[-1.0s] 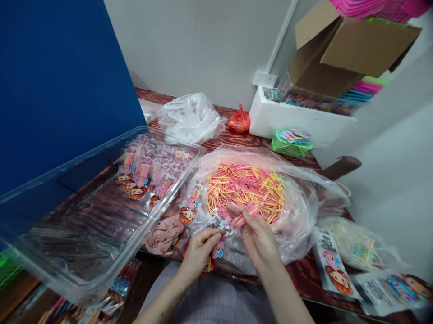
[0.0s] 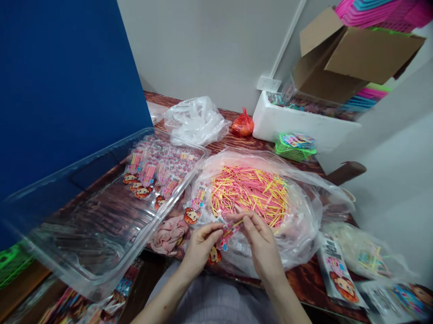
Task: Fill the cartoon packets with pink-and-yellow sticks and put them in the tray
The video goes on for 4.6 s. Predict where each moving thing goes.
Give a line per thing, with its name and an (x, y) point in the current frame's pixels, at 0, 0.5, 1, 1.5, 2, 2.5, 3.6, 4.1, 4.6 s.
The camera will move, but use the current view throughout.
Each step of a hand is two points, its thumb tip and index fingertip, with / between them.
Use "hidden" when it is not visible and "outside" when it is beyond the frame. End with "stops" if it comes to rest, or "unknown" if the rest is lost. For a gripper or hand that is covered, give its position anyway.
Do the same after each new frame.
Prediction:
cartoon girl packet: (219, 242) (214, 243) (198, 192) (198, 197) stops
bunch of pink and yellow sticks: (233, 228) (217, 237) hidden hidden hidden hidden hidden hidden hidden
bunch of pink and yellow sticks: hidden hidden hidden hidden hidden (272, 196) (244, 222) (253, 234) (258, 230)
left hand: (222, 232)/(226, 227) (219, 228)/(220, 226) (204, 192)/(199, 180) (204, 204)/(205, 196) (203, 211)/(204, 204) (205, 217)/(207, 213) (241, 223)/(240, 200) (254, 238)/(265, 224) (229, 235)/(233, 231)
right hand: (244, 217)/(236, 216) (222, 228)/(218, 223) (267, 218)/(261, 218) (259, 204)/(257, 203) (264, 198)/(261, 201) (269, 190)/(272, 194) (244, 229)/(237, 224) (246, 235)/(240, 225) (258, 224)/(256, 226)

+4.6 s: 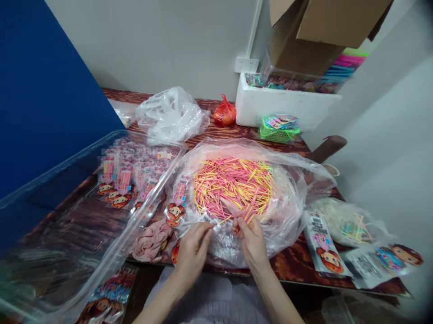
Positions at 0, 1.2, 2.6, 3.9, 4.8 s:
cartoon girl packet: (188, 243) (201, 235) (193, 239) (193, 238) (196, 245)
bunch of pink and yellow sticks: (240, 222) (235, 235) (231, 238) (230, 237) (210, 217)
left hand: (211, 232)/(215, 227) (205, 229)/(206, 216) (189, 221)/(188, 225) (186, 225)/(187, 225) (200, 233)/(203, 231)
right hand: (239, 216)/(238, 218) (231, 234)/(225, 237) (227, 236)/(219, 237) (224, 236)/(218, 239) (209, 220)/(206, 212)

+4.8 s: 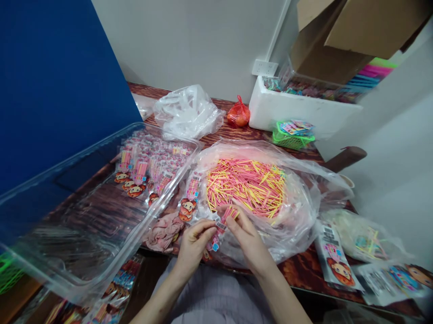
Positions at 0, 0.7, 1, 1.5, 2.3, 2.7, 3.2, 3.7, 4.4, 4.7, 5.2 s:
cartoon girl packet: (212, 239) (192, 201) (194, 190) (190, 195) stops
cartoon girl packet: hidden (198, 230) (198, 230) (198, 230) (198, 230) (198, 230) (198, 230) (198, 230) (210, 235) (218, 235) (216, 236)
bunch of pink and yellow sticks: hidden hidden hidden hidden (241, 217) (233, 205) (238, 220) (243, 222) (227, 222) (245, 213) (246, 224)
left hand: (216, 229)/(218, 227) (193, 189)/(195, 188) (197, 185)/(192, 173) (204, 243)/(219, 230) (218, 208)/(217, 192) (231, 205)/(231, 190) (240, 230)/(236, 203) (210, 226)/(208, 213) (202, 220)/(205, 215) (200, 221)/(201, 222) (194, 218)/(202, 207)
right hand: (228, 217)/(224, 209) (231, 208)/(227, 208) (228, 211)/(226, 210) (233, 208)/(229, 207) (231, 212)/(233, 215) (233, 209)/(233, 213) (239, 225)/(232, 221) (244, 227)/(240, 230) (235, 229)/(229, 227) (245, 219)/(239, 219) (242, 223)/(241, 223)

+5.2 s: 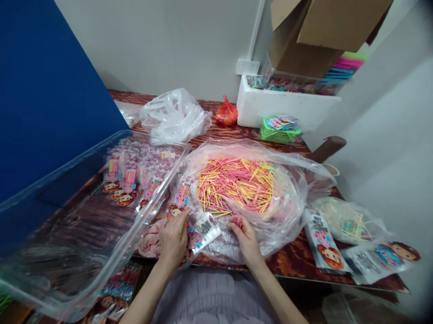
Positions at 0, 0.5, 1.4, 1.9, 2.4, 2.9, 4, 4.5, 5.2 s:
cartoon girl packet: (199, 236) (197, 237) (196, 236) (194, 238) (197, 238) (192, 237) (181, 197) stops
bunch of pink and yellow sticks: (236, 221) (238, 231) (221, 213) (232, 200) (218, 205) (198, 229) hidden hidden hidden
bunch of pink and yellow sticks: hidden hidden hidden hidden hidden hidden hidden (231, 203) (237, 220)
left hand: (186, 220)/(192, 209) (187, 216)/(190, 215) (187, 220)/(190, 220) (199, 225)/(204, 225) (203, 225)/(207, 227) (195, 222)/(197, 220) (182, 202)/(181, 191) (181, 208)/(180, 196) (210, 207)/(211, 195)
right hand: (232, 221)/(231, 220) (232, 228)/(226, 230) (227, 217)/(221, 218) (229, 195)/(228, 193) (215, 198)/(213, 204) (205, 218)/(201, 213) (219, 205)/(219, 201) (230, 199)/(232, 203) (231, 212)/(230, 210)

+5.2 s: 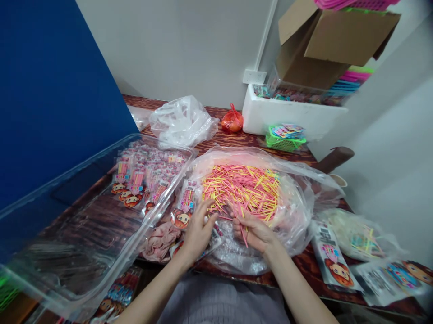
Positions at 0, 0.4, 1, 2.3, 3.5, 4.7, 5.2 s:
cartoon girl packet: (198, 243) (198, 243) (198, 243) (210, 246) (205, 244) stops
bunch of pink and yellow sticks: (242, 228) (237, 233) (246, 233) (242, 229) (233, 229) (219, 211) (236, 211)
left hand: (215, 213)/(217, 201) (235, 207)/(238, 203) (246, 242)/(250, 217) (199, 225)/(200, 219) (202, 231)/(206, 233) (199, 232)/(202, 232) (204, 233)/(208, 234)
right hand: (236, 218)/(235, 216) (230, 225)/(230, 227) (237, 231)/(233, 221) (240, 228)/(235, 231) (230, 229)/(221, 229) (223, 219)/(218, 218) (232, 209)/(231, 208)

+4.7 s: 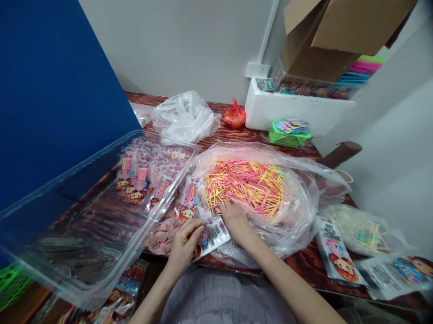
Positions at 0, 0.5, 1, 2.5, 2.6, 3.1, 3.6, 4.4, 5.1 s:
cartoon girl packet: (209, 238) (210, 237) (212, 239) (188, 194) (187, 194) (188, 190) stops
bunch of pink and yellow sticks: (223, 207) (240, 206) (230, 208) hidden hidden hidden hidden hidden hidden
bunch of pink and yellow sticks: hidden hidden hidden hidden hidden (250, 173) (258, 167) (233, 215) (239, 228)
left hand: (203, 227)/(206, 227) (208, 227)/(212, 229) (215, 228)/(218, 231) (189, 201)/(184, 189) (188, 203)/(185, 191) (193, 210)/(194, 200) (197, 211)/(198, 200) (234, 222)/(236, 201) (212, 236)/(213, 224)
right hand: (226, 214)/(221, 214) (236, 204)/(235, 203) (226, 205)/(219, 211) (246, 176)/(243, 175) (249, 173)/(246, 173) (249, 172)/(248, 176) (255, 162)/(257, 171) (230, 220)/(223, 210) (235, 226)/(229, 227)

